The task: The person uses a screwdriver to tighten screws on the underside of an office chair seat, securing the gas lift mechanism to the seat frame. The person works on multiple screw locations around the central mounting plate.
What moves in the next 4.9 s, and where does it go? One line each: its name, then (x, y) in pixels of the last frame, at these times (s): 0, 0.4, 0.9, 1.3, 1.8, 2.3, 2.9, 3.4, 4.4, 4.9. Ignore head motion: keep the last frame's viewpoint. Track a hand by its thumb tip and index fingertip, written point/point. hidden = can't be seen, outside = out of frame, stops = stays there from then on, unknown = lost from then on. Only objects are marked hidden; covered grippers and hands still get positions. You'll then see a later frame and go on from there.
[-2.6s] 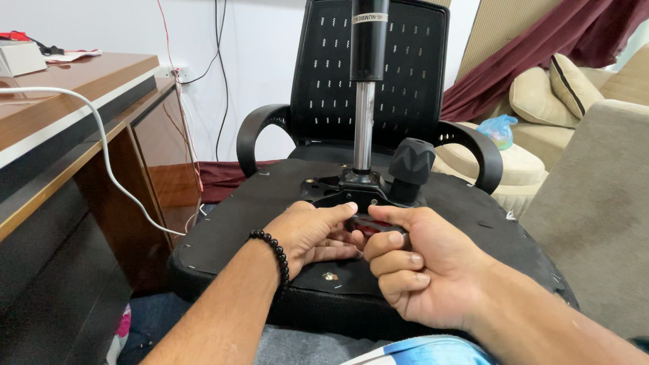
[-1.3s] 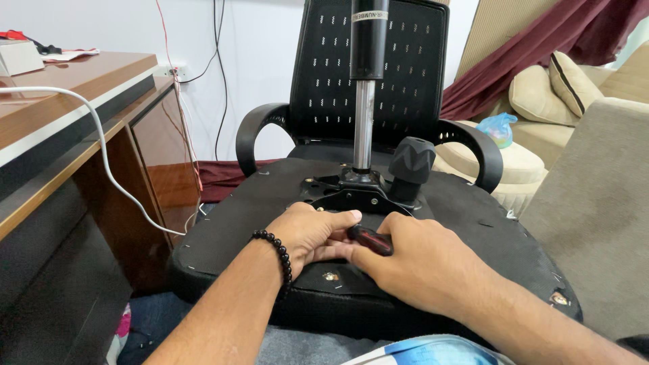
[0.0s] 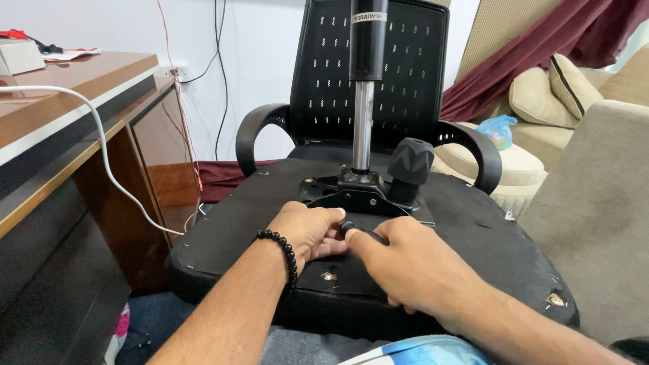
red and black screwdriver: (355, 231) (357, 236) (350, 225) (356, 236) (353, 236) (372, 226) (356, 236) (365, 225) (361, 232) (350, 231)
left hand: (343, 212)/(343, 225) (341, 210)/(342, 221) (345, 205)/(343, 228) (360, 206)/(362, 229) (364, 218)/(360, 240) (362, 203)/(362, 239) (359, 214)/(356, 239) (356, 203)/(361, 232) (354, 209)/(360, 233) (360, 210)/(359, 238)
right hand: (360, 242)/(378, 275) (360, 219)/(356, 256) (356, 227)/(376, 273) (360, 219)/(367, 265) (366, 235)/(377, 276) (382, 216)/(378, 228) (350, 236)/(372, 270) (382, 213)/(367, 240) (366, 212)/(369, 255) (358, 228)/(365, 260)

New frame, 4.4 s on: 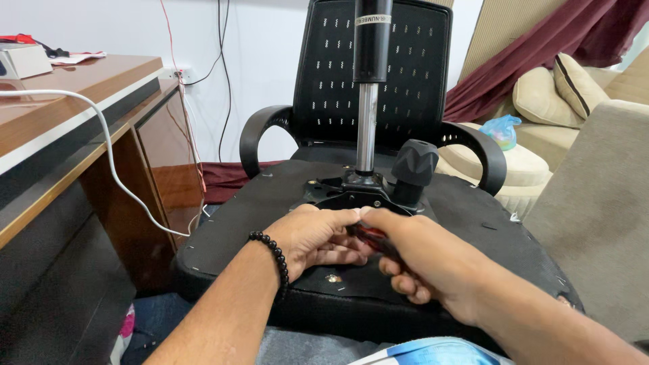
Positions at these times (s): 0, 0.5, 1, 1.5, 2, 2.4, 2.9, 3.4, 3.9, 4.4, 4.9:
red and black screwdriver: (365, 233) (354, 232) (358, 234) (349, 236) (354, 235) (363, 233) (351, 234) (360, 235) (359, 242) (367, 263) (361, 258)
left hand: (358, 210)/(364, 234) (364, 211)/(363, 238) (362, 213)/(363, 237) (361, 212)/(358, 240) (357, 213)/(359, 235) (354, 207)/(360, 237) (354, 219)/(359, 236) (345, 213)/(350, 230) (361, 218)/(366, 236) (360, 228)/(358, 244) (361, 220)/(354, 245)
right hand: (370, 213)/(373, 256) (362, 228)/(369, 261) (361, 219)/(377, 264) (351, 232)/(371, 266) (353, 233)/(380, 261) (366, 223)/(370, 255) (358, 225)/(376, 271) (377, 263)/(395, 270) (375, 231)/(393, 293) (382, 311)/(364, 253) (376, 288)/(346, 254)

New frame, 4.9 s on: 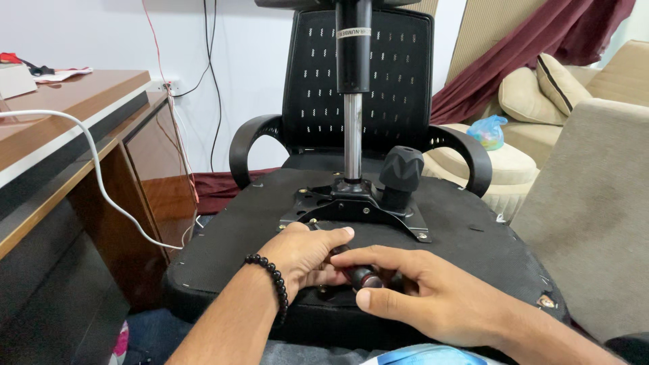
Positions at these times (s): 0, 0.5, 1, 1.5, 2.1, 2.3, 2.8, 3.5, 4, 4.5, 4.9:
red and black screwdriver: (350, 267) (353, 265) (350, 256) (353, 251) (345, 264) (344, 266) (352, 250) (352, 256) (355, 246) (351, 257) (354, 247)
left hand: (349, 229)/(344, 253) (350, 226)/(348, 251) (340, 229)/(346, 241) (343, 228)/(358, 245) (341, 235)/(358, 250) (342, 231)/(356, 249) (340, 231)/(352, 241) (340, 227)/(347, 238) (346, 223)/(357, 237) (338, 228)/(351, 238) (331, 232)/(349, 241)
right hand: (363, 296)/(334, 263) (370, 298)/(337, 259) (365, 295)/(347, 273) (363, 272)/(363, 247) (366, 305)/(340, 265) (354, 309)/(329, 276) (352, 276)/(360, 244) (363, 287)/(347, 240) (347, 274)/(355, 231) (354, 288)/(347, 240) (349, 261)/(394, 267)

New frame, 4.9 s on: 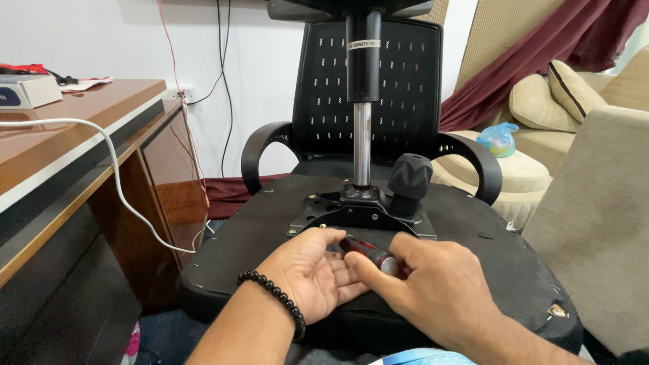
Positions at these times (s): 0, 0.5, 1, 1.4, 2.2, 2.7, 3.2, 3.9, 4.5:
left hand: (339, 234)/(357, 244) (343, 235)/(359, 242) (351, 238)/(366, 247) (350, 238)/(365, 248) (366, 232)/(376, 242) (354, 239)/(367, 249) (357, 239)/(365, 248) (358, 235)/(371, 248) (354, 239)/(367, 245)
right hand: (357, 263)/(401, 269) (363, 290)/(354, 241) (373, 259)/(392, 252) (372, 256)/(404, 278) (380, 237)/(398, 284) (375, 271)/(409, 268) (359, 266)/(394, 283) (365, 242)/(393, 297) (379, 268)/(384, 257)

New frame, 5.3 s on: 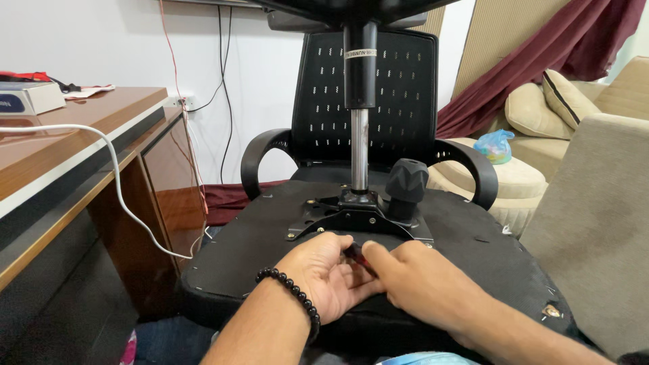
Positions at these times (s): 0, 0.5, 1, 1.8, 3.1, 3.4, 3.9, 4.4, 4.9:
red and black screwdriver: (356, 253) (363, 260) (364, 259) (367, 257) (366, 260) (363, 255) (371, 252) (362, 260) (364, 257)
left hand: (354, 240)/(365, 249) (352, 241)/(362, 248) (353, 246)/(367, 249) (355, 242)/(366, 248) (360, 239)/(370, 266) (352, 228)/(364, 266) (361, 223)/(356, 268) (354, 236)/(359, 266) (360, 232)/(354, 266)
right hand: (371, 250)/(387, 288) (365, 272)/(399, 269) (369, 247)/(395, 283) (366, 271)/(399, 278) (374, 274)/(368, 240) (378, 251)/(408, 298) (383, 272)/(399, 258) (370, 257)/(401, 295) (369, 281)/(388, 266)

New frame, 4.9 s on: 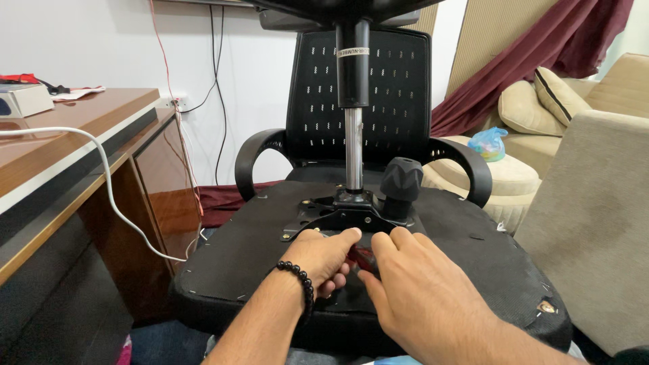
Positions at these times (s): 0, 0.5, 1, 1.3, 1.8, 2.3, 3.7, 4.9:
left hand: (356, 230)/(349, 264) (349, 230)/(356, 263) (344, 234)/(352, 260) (338, 232)/(351, 260) (349, 220)/(343, 272) (347, 239)/(349, 262) (352, 227)/(345, 272) (354, 233)/(347, 274)
right hand: (364, 279)/(383, 263) (375, 272)/(402, 289) (349, 281)/(388, 248) (353, 265)/(391, 295) (368, 272)/(378, 254) (365, 266)/(396, 285) (360, 273)/(384, 298) (366, 284)/(394, 282)

